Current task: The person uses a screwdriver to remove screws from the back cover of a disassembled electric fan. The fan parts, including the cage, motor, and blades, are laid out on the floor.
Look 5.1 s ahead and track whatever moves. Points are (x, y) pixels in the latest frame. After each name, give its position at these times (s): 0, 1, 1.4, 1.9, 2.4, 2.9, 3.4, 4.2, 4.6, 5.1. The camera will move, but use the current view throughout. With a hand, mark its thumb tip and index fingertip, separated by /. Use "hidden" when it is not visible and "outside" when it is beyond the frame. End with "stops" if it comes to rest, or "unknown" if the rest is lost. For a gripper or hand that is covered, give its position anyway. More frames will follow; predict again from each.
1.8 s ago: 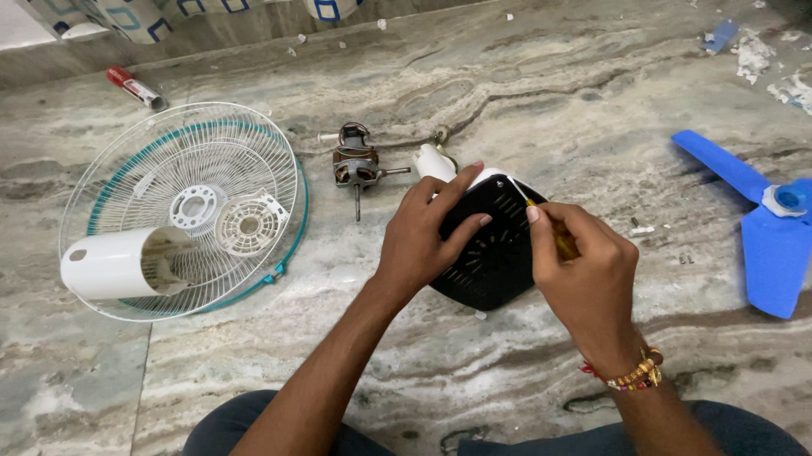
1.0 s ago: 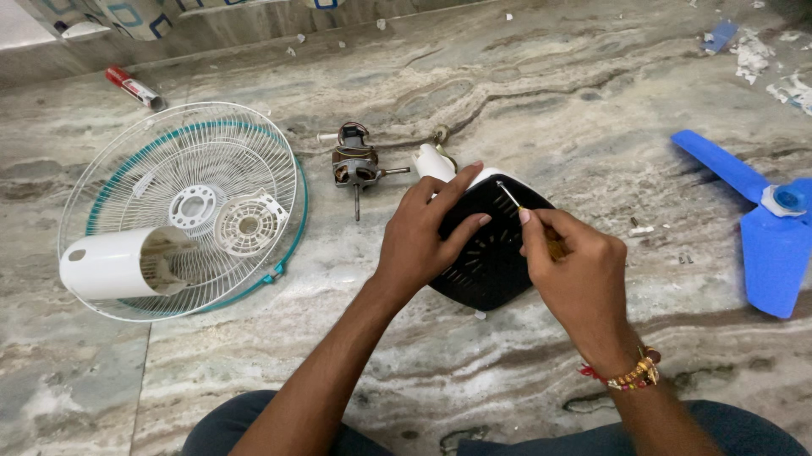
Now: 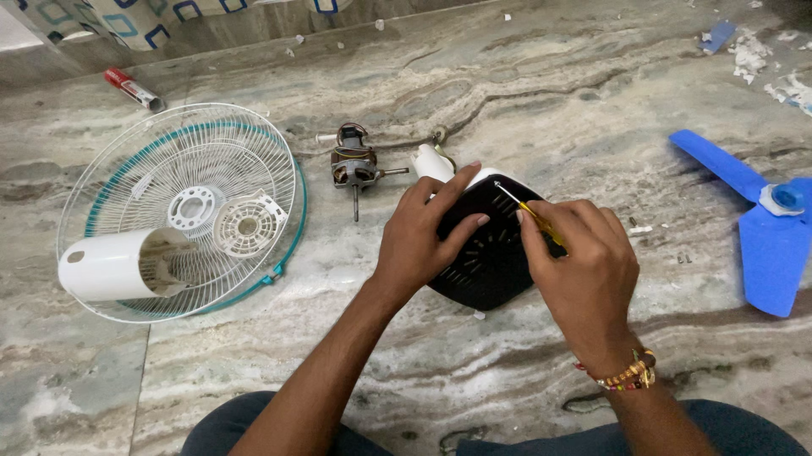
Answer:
yellow-handled screwdriver: (533, 215) (518, 183) (510, 187) (511, 191) (517, 199) (532, 223) (537, 217) stops
right hand: (527, 217)/(536, 206) (494, 180)/(510, 183) (496, 181)/(508, 178) (498, 183)/(507, 176) (497, 208)/(521, 187) (524, 223)/(532, 220) (528, 216)/(538, 213) (523, 218)/(536, 212) (528, 218)/(536, 209) (530, 222)/(532, 204)

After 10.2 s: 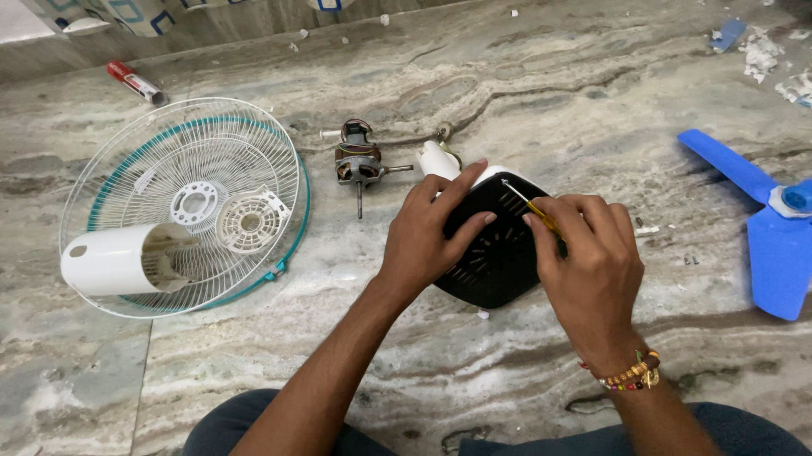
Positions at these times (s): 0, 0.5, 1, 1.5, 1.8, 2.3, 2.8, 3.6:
yellow-handled screwdriver: (540, 214) (542, 210) (552, 207) (543, 202) (534, 192) (525, 187) (525, 184) (516, 196)
right hand: (533, 218)/(540, 200) (542, 214)/(543, 199) (540, 209)/(558, 202) (527, 205)/(543, 199) (514, 193)/(529, 188) (500, 184)/(519, 180) (507, 178)/(517, 181) (508, 193)/(523, 180)

